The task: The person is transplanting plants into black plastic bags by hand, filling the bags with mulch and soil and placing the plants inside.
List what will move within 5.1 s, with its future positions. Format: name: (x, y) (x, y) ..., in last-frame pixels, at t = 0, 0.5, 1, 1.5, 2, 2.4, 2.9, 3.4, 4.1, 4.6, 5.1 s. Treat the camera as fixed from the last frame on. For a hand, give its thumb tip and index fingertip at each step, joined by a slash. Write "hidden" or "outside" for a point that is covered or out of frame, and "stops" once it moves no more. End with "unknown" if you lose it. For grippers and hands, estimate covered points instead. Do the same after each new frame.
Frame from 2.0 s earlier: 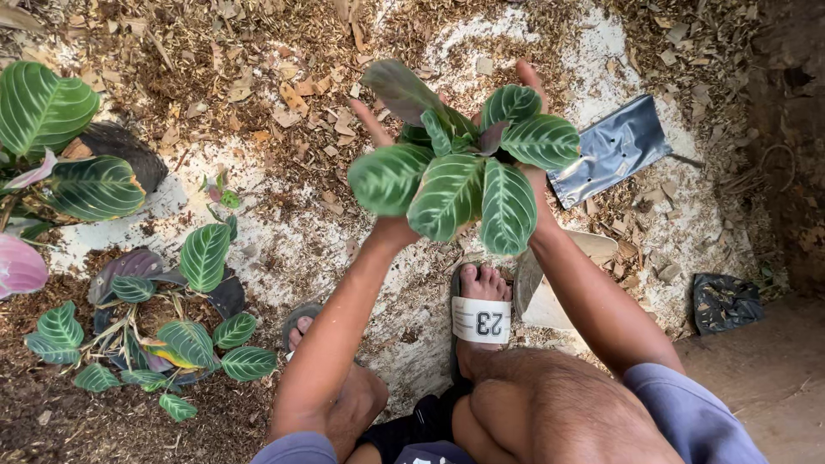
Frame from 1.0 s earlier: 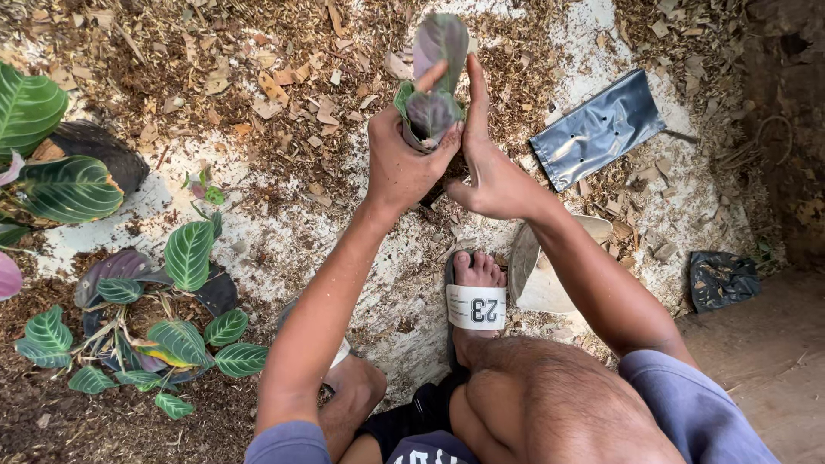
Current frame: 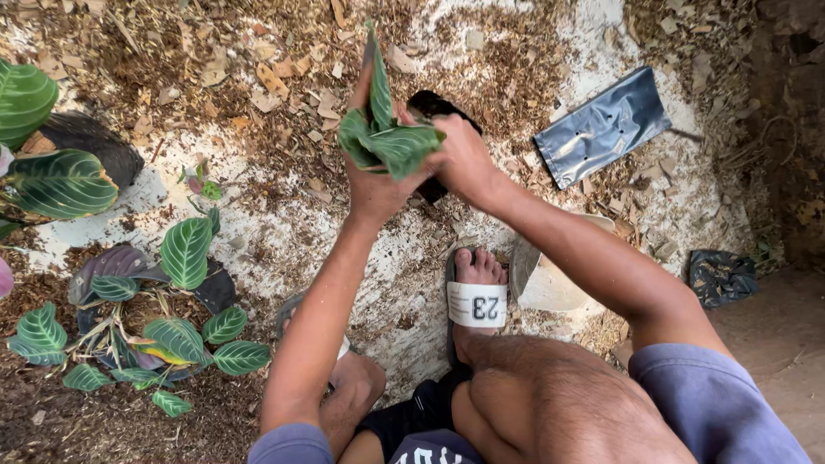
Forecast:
green plant with striped leaves: (384, 131) (451, 138) (443, 136) (424, 114) (439, 127) (450, 145) (460, 189) (473, 187) (479, 230) (482, 203) (459, 108)
open black plastic planting bag: (438, 144) (441, 184) (447, 169) (447, 169) (441, 172) (440, 186) (426, 146) stops
left hand: (441, 145)/(371, 67) (461, 141)/(451, 89) (453, 134)/(447, 101) (440, 121)/(426, 98) (446, 125)/(439, 93) (454, 141)/(450, 100) (459, 178)/(463, 146) (461, 166)/(475, 151) (469, 208)/(483, 196) (479, 189)/(480, 161) (454, 112)/(459, 73)
right hand: (426, 150)/(419, 144) (446, 166)/(439, 146) (500, 122)/(486, 80) (487, 153)/(480, 137) (469, 178)/(471, 176) (442, 188)/(443, 180) outside unknown

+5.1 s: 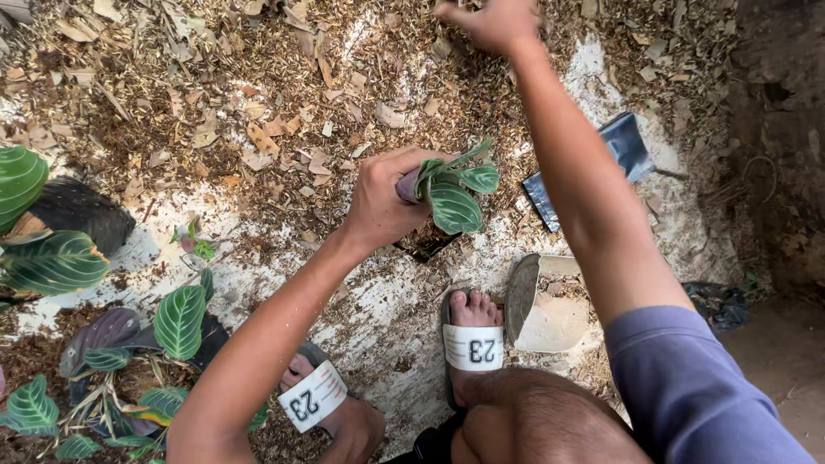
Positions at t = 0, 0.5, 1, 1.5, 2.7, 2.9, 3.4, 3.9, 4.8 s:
green plant with striped leaves: (451, 188) (428, 156) (433, 138) (455, 169) (474, 290) (470, 286) (472, 281) (471, 279) (448, 212)
left hand: (446, 191)/(450, 157) (429, 178)/(427, 163) (424, 172)/(419, 161) (445, 184)/(443, 172) (462, 269)/(474, 259) (456, 267)/(471, 255) (455, 265)/(463, 248) (446, 266)/(458, 249) (446, 221)/(448, 193)
right hand: (426, 23)/(455, 9) (489, 150)/(485, 108) (429, 257)/(437, 232) (446, 261)/(446, 239) (476, 128)/(463, 117) (428, 200)/(402, 186) (304, 91)/(337, 4) (388, 148)/(353, 150) (429, 205)/(423, 176)

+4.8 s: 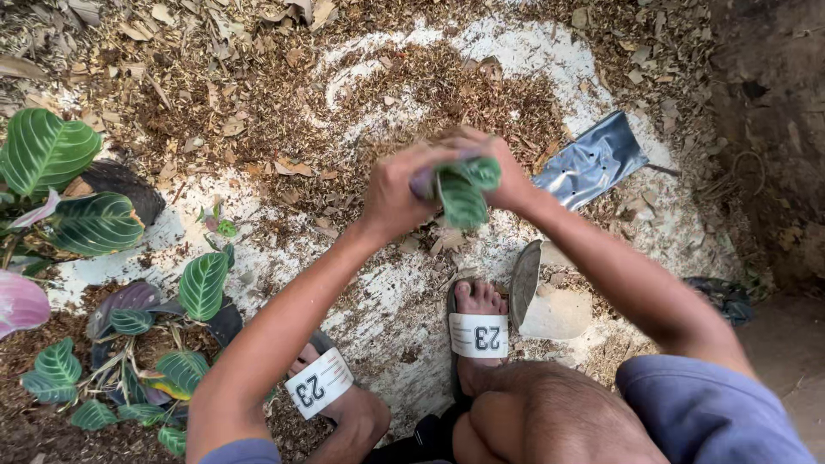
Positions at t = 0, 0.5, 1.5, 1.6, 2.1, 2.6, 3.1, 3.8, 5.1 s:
green plant with striped leaves: (459, 183) (469, 155) (451, 142) (453, 143) (483, 227) (425, 189) (425, 189) (425, 189) (433, 160)
open black plastic planting bag: (445, 222) (445, 222) (445, 222) (445, 222) (445, 222) (445, 222) (445, 222) (445, 222) (428, 180)
left hand: (458, 185)/(460, 158) (462, 162)/(465, 143) (455, 151)/(447, 127) (450, 152)/(448, 132) (484, 222)/(479, 185) (421, 207)/(381, 143) (431, 223)/(420, 149) (410, 188)/(418, 146) (417, 114)/(415, 96)
right hand: (441, 177)/(436, 149) (432, 234)/(489, 178) (467, 144)/(464, 121) (494, 144)/(497, 127) (460, 147)/(436, 121) (476, 218)/(502, 140) (465, 209)/(459, 133) (455, 184)/(449, 143) (446, 193)/(425, 154)

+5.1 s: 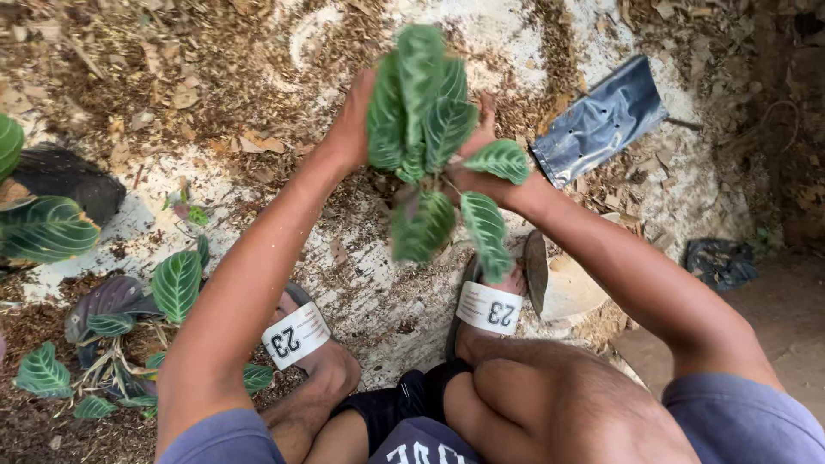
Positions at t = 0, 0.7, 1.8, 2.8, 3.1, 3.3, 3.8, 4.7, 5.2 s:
green plant with striped leaves: (432, 148) (417, 165) stops
open black plastic planting bag: (425, 174) (425, 184) (410, 179) (411, 181) (409, 182) (411, 183) (421, 182) (436, 181) (429, 171)
left hand: (411, 98)/(409, 75) (396, 184)/(394, 171) (366, 138)/(362, 128) (367, 148)/(371, 166) (370, 157)/(359, 148) (384, 196)/(354, 169) (388, 210)/(387, 219) (421, 233)/(416, 211) (458, 235)/(447, 185)
right hand: (447, 182)/(423, 139) (459, 159)/(430, 108) (433, 172)/(408, 135) (420, 196)/(410, 181) (431, 201)/(414, 166) (456, 209)/(460, 150) (398, 265)/(397, 228) (472, 239)/(475, 214) (454, 196)/(460, 176)

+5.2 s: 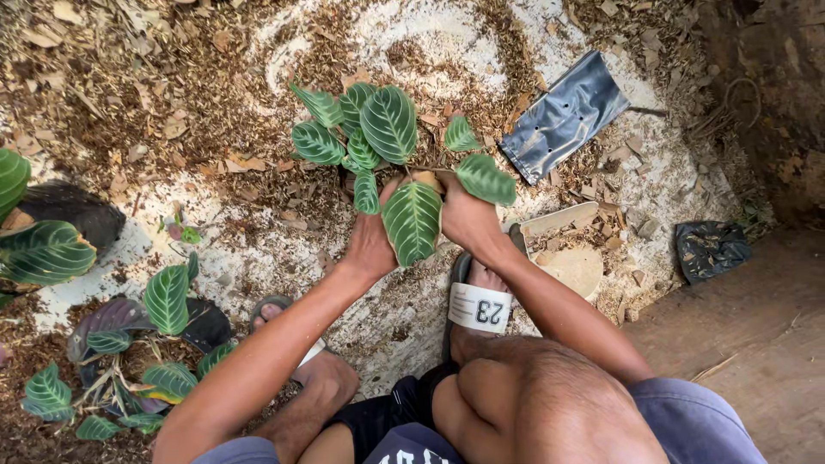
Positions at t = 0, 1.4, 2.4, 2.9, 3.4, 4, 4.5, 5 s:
green plant with striped leaves: (389, 157) (389, 157) (343, 176) (357, 140) (380, 148) (372, 169) (416, 229) (402, 175)
open black plastic planting bag: (397, 174) (381, 178) (379, 167) stops
left hand: (431, 234)/(414, 186) (404, 195)/(414, 173) (388, 248)/(372, 217) (394, 194)/(339, 120) (396, 181)/(384, 128) (387, 196)/(366, 140) (409, 218)/(409, 195) (407, 183)/(391, 142)
right hand: (426, 197)/(432, 178) (403, 128)/(407, 107) (444, 164)/(443, 106) (394, 94)/(405, 41) (308, 115)/(297, 66) (366, 105)/(357, 79) (373, 176)/(338, 149) (425, 39)/(422, 28)

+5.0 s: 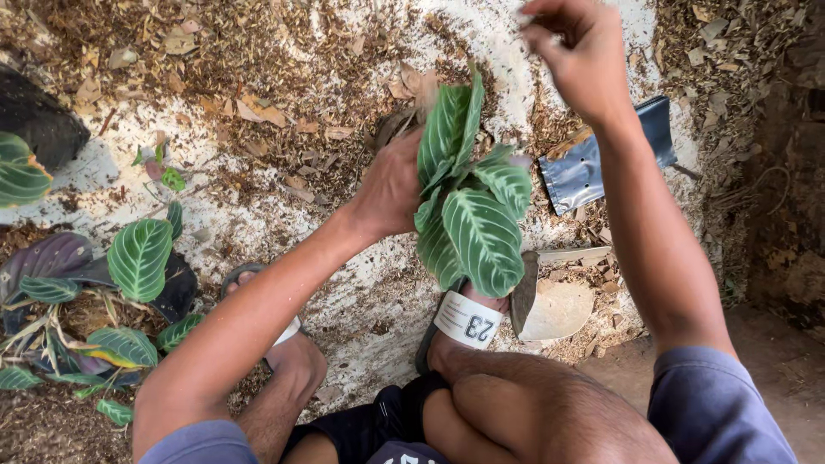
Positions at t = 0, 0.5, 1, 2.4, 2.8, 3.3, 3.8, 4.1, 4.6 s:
green plant with striped leaves: (469, 193) (456, 161) (483, 210) (506, 139) (501, 161) (501, 154) (456, 171) stops
open black plastic planting bag: (419, 152) (419, 152) (419, 152) (419, 152) (419, 152) (419, 152) (419, 152) (419, 152) (452, 186)
left hand: (469, 202)/(467, 153) (459, 213)/(460, 128) (477, 213)/(480, 178) (495, 145)/(479, 115) (488, 160)/(474, 141) (490, 157)/(478, 134) (440, 199)/(423, 110) (428, 206)/(432, 150) (434, 195)/(441, 155)

